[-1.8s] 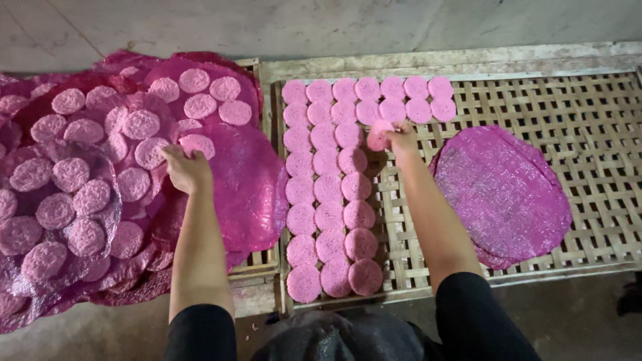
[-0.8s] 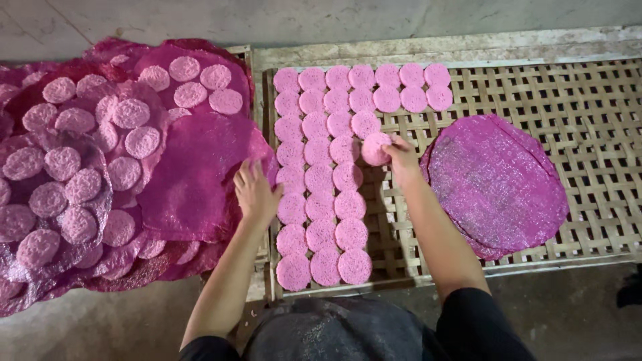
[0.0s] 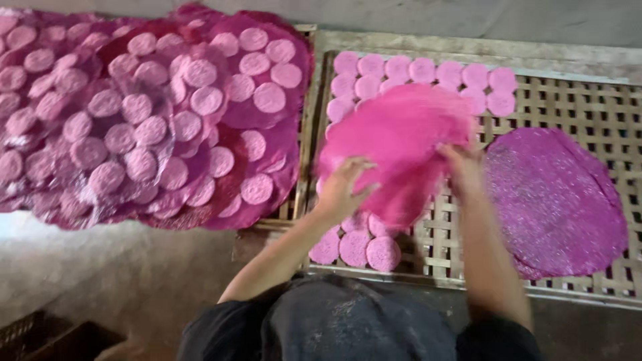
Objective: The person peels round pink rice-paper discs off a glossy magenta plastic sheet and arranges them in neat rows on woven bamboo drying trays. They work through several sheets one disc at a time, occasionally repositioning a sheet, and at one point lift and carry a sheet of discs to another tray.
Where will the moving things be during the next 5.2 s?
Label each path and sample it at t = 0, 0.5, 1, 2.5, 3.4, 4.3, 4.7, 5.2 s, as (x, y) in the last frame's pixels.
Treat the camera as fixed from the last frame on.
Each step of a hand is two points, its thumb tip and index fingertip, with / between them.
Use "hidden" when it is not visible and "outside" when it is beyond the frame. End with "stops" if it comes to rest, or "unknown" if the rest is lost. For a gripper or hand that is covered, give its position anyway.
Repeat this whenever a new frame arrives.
glossy magenta plastic sheet: (399, 150) (477, 173) (555, 196) stops
translucent magenta plastic sheet with orange streak: (115, 142) (108, 139) (111, 140) (287, 166) stops
round pink disc: (136, 107) (136, 107) hidden (308, 133) (416, 170) (422, 168) stops
round pink disc: (150, 131) (150, 131) hidden (325, 158) (328, 159) (419, 197) stops
round pink disc: (140, 164) (140, 164) hidden (316, 192) (316, 194) (322, 194) (364, 213) (414, 227)
round pink disc: (120, 138) (120, 138) hidden (292, 163) stops
round pink disc: (106, 178) (106, 178) hidden (282, 206) hidden (283, 204) stops
round pink disc: (77, 126) (77, 126) hidden (247, 150) (254, 149) stops
round pink disc: (105, 103) (105, 103) hidden (272, 125) (280, 127) stops
left hand: (367, 185)/(363, 167) (187, 149)/(159, 135) (164, 119)/(164, 118) (307, 133)/(296, 121) (323, 151)/(315, 142) (318, 189)/(313, 175) (359, 218)/(354, 211) (289, 165)/(287, 145)

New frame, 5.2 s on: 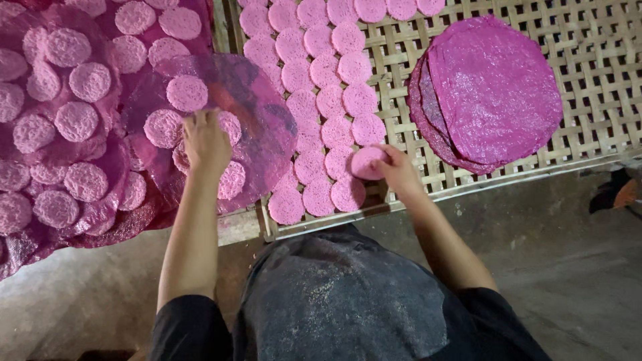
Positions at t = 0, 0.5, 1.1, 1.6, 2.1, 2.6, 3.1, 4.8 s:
round pink disc: (225, 128) (277, 139) (373, 193) (369, 192) stops
round pink disc: (229, 179) (229, 179) (229, 179) (219, 178) (294, 141) (360, 36) (369, 35) (369, 35)
round pink disc: (164, 128) (164, 128) (164, 128) (164, 128) (164, 128) (164, 128) (156, 126) (432, 8)
left hand: (222, 134)/(213, 112) (286, 156)/(279, 138) (219, 191)/(203, 179) (212, 179)/(184, 170) (298, 157)/(276, 140) (273, 158)/(259, 145) (175, 96)/(151, 89) (189, 144)/(171, 138)
right hand: (376, 162)/(376, 147) (362, 157)/(357, 152) (378, 198)/(384, 179) (321, 177)/(315, 165) (295, 125)/(286, 138) (359, 21)/(358, 7) (350, 60)/(366, 25) (386, 33)/(396, 3)

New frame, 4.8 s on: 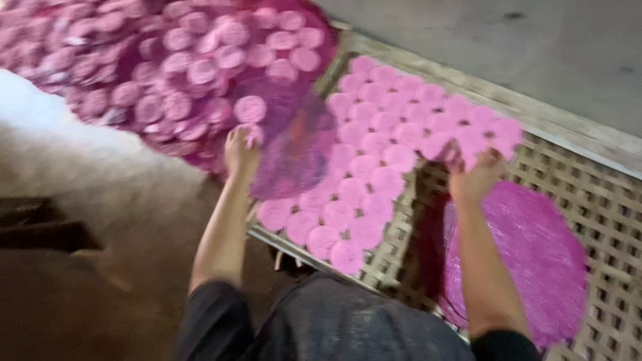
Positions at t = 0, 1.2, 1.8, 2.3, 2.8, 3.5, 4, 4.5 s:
glossy magenta plastic sheet: (522, 263) (522, 263) (522, 263) (522, 263) (499, 263) (564, 306) (620, 334) (620, 334)
stack of magenta plastic sheets: (515, 264) (515, 264) (515, 264) (515, 264) (486, 261) (555, 305) (611, 333) (611, 333)
round pink disc: (469, 143) (469, 143) (471, 162) stops
round pink disc: (250, 109) (505, 176) (494, 179) stops
round pink disc: (251, 135) (254, 138) (254, 138) (254, 138) (254, 138) (261, 139) (380, 164) (431, 174)
left hand: (256, 135)/(249, 124) (309, 147)/(305, 135) (260, 173)/(255, 163) (257, 174)/(252, 162) (242, 148)/(220, 133) (249, 136)/(246, 131) (373, 175)/(381, 166) (355, 208)/(357, 191)
right hand: (454, 158)/(477, 143) (503, 171)/(505, 162) (463, 160)/(465, 147) (463, 157)/(463, 143) (539, 269)/(587, 281) (624, 349)/(638, 349) (468, 237)/(454, 228) (430, 171)/(433, 161)

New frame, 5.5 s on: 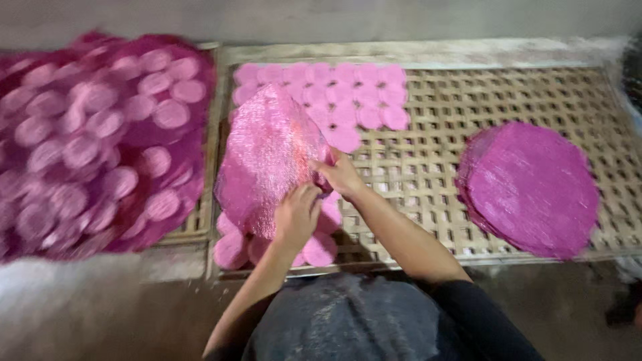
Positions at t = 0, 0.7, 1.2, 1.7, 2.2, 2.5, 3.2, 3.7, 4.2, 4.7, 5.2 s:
translucent magenta plastic sheet with orange streak: (273, 160) (571, 181) hidden hidden hidden hidden hidden (565, 176) stops
round magenta plastic sheet: hidden hidden (55, 128) (55, 128) (59, 125) (67, 128) (31, 151) (64, 182) (52, 174) (229, 180) (235, 190)
round pink disc: hidden hidden hidden hidden (115, 119) (120, 121) (98, 150) (120, 200) (114, 190) (286, 179) (278, 191)
round pink disc: hidden hidden hidden hidden (94, 95) (96, 95) (79, 123) (110, 167) (100, 154) (266, 154) (265, 164)
round pink disc: hidden hidden hidden hidden (71, 115) (73, 117) (36, 143) (62, 176) (49, 176) (232, 178) (231, 185)
round pink disc: hidden hidden hidden hidden (102, 146) (113, 149) (60, 180) (73, 225) (53, 226) (252, 216) (249, 227)
round pink disc: hidden hidden hidden hidden (32, 155) (51, 154) outside (8, 213) outside (200, 225) (201, 229)
round pink disc: hidden hidden hidden hidden (62, 93) (64, 92) (45, 117) (75, 146) (70, 141) (230, 136) (232, 146)
round pink disc: hidden hidden hidden hidden (30, 102) (32, 102) (6, 123) (38, 146) (32, 143) (205, 152) (204, 165)
round pink disc: hidden hidden hidden hidden (3, 130) (18, 127) outside (15, 176) (10, 161) (188, 188) (185, 198)
left hand: (317, 201)/(314, 187) (380, 239)/(376, 222) (326, 249)/(316, 233) (128, 313)/(116, 300) (33, 213)/(30, 203) (32, 158)/(24, 160) outside (16, 185)/(0, 175) (14, 155)/(20, 143) (193, 143)/(190, 133) (231, 193)/(221, 175)
right hand: (316, 161)/(315, 154) (569, 183)/(584, 174) unknown

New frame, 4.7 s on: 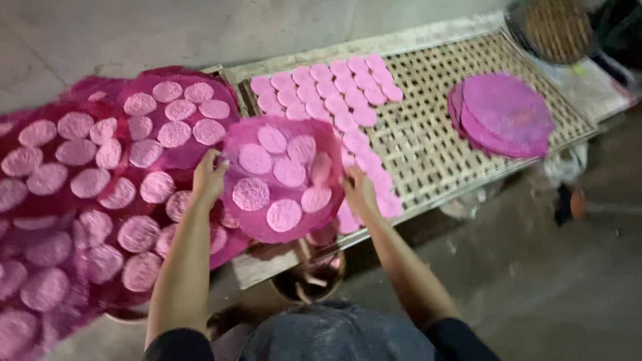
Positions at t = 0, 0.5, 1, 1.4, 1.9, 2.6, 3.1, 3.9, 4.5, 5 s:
round pink disc: (321, 167) (317, 180) (383, 133) (365, 142) (367, 139) (372, 137) stops
round pink disc: (302, 149) (304, 157) (304, 157) (299, 161) (303, 163) (373, 162) (383, 155) stops
round pink disc: (289, 172) (293, 177) (293, 177) (293, 177) (289, 180) (284, 184) (324, 172) (391, 177) stops
round pink disc: (316, 199) (319, 207) (319, 207) (319, 207) (319, 207) (319, 207) (319, 207) (318, 213) (393, 216) (400, 201)
round pink disc: (284, 215) (290, 216) (290, 216) (290, 216) (290, 216) (290, 216) (290, 216) (290, 216) (279, 228) (300, 209)
left hand: (229, 159)/(222, 153) (276, 195)/(263, 180) (298, 183)/(294, 170) (297, 158)/(288, 139) (300, 164)/(293, 160) (271, 190)/(257, 179) (321, 185)/(312, 181) (315, 220)/(308, 218) (274, 243)/(250, 232) (299, 220)/(280, 203)
right hand: (340, 179)/(343, 177) (320, 191)/(317, 185) (384, 125)/(379, 125) (363, 136)/(361, 126) (365, 132)/(366, 124) (373, 159)/(368, 150) (371, 165)/(363, 165) (390, 179)/(391, 168) (397, 219)/(394, 212) (397, 201)/(397, 186)

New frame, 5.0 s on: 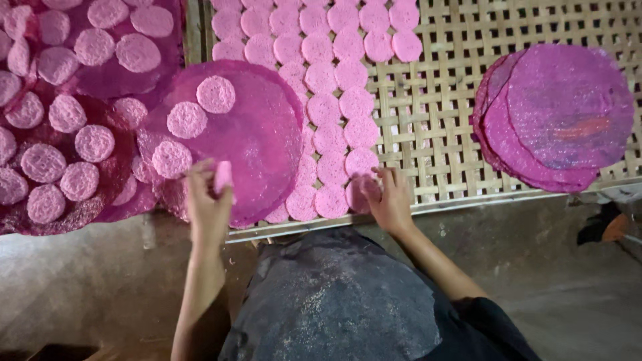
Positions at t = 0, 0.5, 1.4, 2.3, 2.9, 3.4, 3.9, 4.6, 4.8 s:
round pink disc: (224, 179) (389, 86) (380, 71) stops
round pink disc: (216, 94) (216, 89) (342, 90) (409, 70) stops
round pink disc: (187, 119) (187, 119) (187, 119) (184, 118) (181, 119) (310, 107) (379, 105) (383, 101) (383, 101)
round pink disc: (172, 159) (172, 159) (172, 159) (172, 159) (172, 159) (172, 159) (172, 153) (306, 141) (374, 123)
left hand: (233, 184)/(216, 160) (250, 96)/(223, 74) (277, 112)/(267, 99) (176, 121)/(158, 115) (174, 115)/(162, 113) (308, 109)/(295, 92) (192, 139)/(165, 125) (292, 154)/(282, 141) (335, 172)/(324, 147)
right hand: (363, 189)/(370, 172) (384, 81)/(383, 80) (354, 84)/(351, 80) (408, 31)/(411, 21) (403, 32)/(412, 21) (346, 84)/(332, 96) (383, 99)/(386, 80) (331, 138)/(319, 140) (379, 123)/(377, 115)

